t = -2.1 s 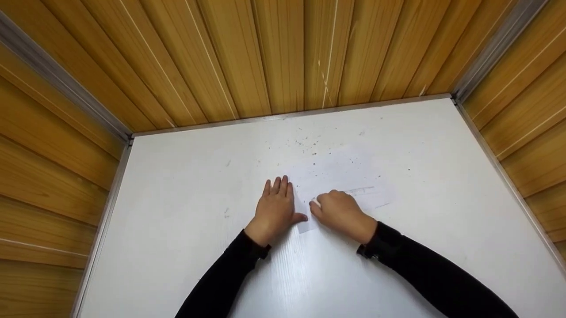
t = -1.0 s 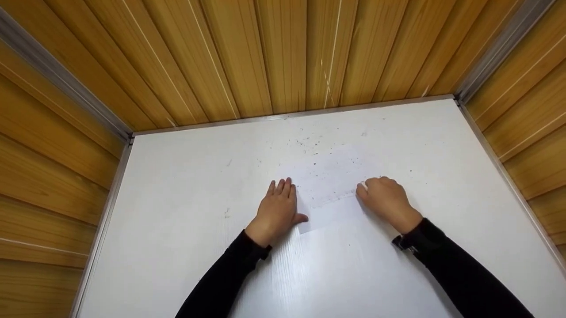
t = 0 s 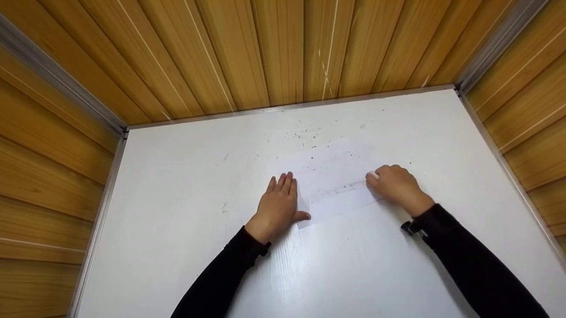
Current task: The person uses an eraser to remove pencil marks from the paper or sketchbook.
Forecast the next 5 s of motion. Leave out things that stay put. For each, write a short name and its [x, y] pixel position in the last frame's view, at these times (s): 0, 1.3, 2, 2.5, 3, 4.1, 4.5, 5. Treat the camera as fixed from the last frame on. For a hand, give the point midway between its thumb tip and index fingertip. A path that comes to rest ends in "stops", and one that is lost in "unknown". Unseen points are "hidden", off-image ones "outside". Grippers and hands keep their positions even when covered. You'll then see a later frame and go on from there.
small white eraser: [373, 174] [374, 174] [310, 199] [379, 172] [336, 186] [360, 179] [308, 201] [371, 179]
right hand: [376, 182] [378, 181] [320, 208] [378, 181] [344, 196] [363, 188] [318, 210] [373, 187]

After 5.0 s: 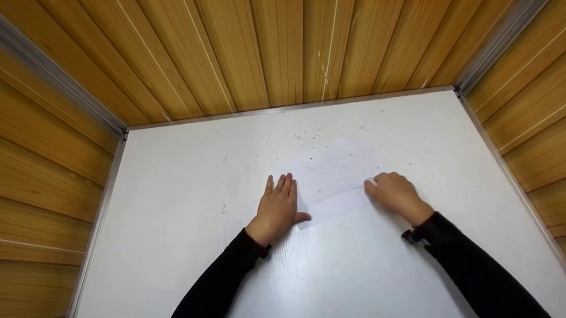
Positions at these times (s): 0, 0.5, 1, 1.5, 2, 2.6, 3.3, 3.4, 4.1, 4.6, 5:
small white eraser: [371, 180] [350, 186] [319, 197] [388, 179] [317, 197] [364, 183] [321, 194] [311, 199] [383, 178] [324, 193] [331, 191]
right hand: [373, 188] [355, 195] [328, 205] [390, 189] [326, 206] [369, 194] [330, 205] [322, 208] [387, 187] [333, 202] [342, 199]

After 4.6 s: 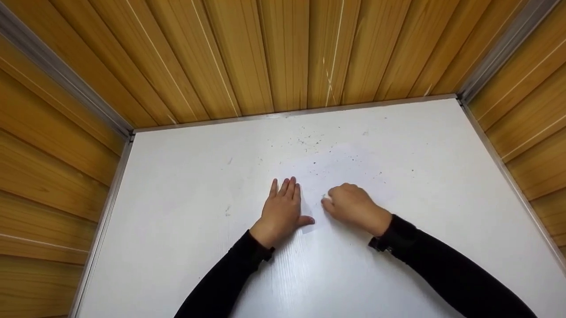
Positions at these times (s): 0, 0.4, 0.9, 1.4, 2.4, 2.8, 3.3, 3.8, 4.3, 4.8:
small white eraser: [326, 197] [334, 195] [377, 185] [311, 202] [347, 192] [317, 203] [373, 189] [386, 184] [318, 206] [385, 181]
right hand: [335, 206] [344, 203] [379, 194] [320, 210] [351, 203] [324, 212] [377, 200] [387, 195] [325, 213] [385, 192]

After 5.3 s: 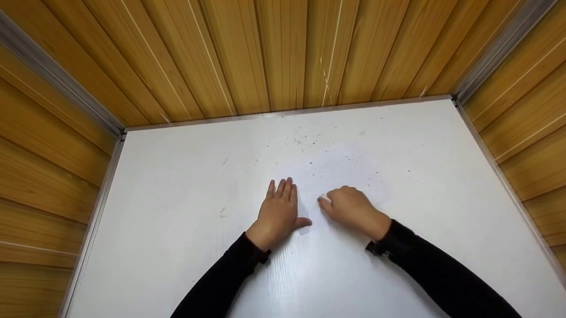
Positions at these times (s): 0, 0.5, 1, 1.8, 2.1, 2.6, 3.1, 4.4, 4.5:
small white eraser: [325, 197] [352, 188] [371, 178] [352, 178] [373, 171] [304, 188] [361, 169] [368, 158] hidden
right hand: [331, 207] [359, 199] [373, 187] [354, 186] [377, 180] [313, 197] [364, 174] [370, 166] unknown

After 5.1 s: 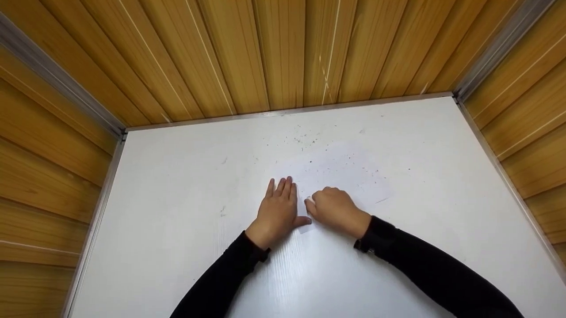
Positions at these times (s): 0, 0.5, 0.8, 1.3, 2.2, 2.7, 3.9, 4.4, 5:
small white eraser: [310, 199] [375, 178] [349, 184] [315, 201] [330, 194] [333, 194] [315, 190] [388, 165] [301, 185]
right hand: [318, 208] [378, 187] [355, 194] [323, 210] [337, 205] [341, 203] [324, 199] [392, 172] [312, 194]

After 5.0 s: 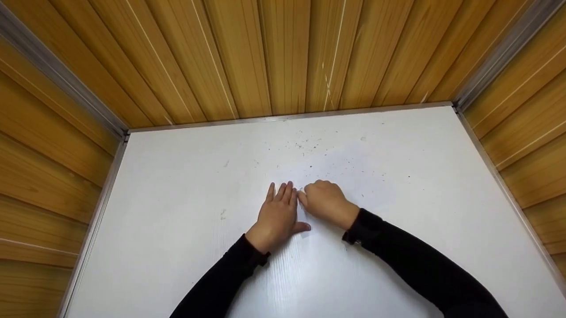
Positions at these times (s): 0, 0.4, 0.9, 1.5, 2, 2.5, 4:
small white eraser: [302, 190] [346, 171] [368, 164] [324, 190] [371, 171] [313, 206] [354, 186]
right hand: [312, 199] [350, 178] [370, 174] [331, 199] [375, 178] [323, 215] [358, 195]

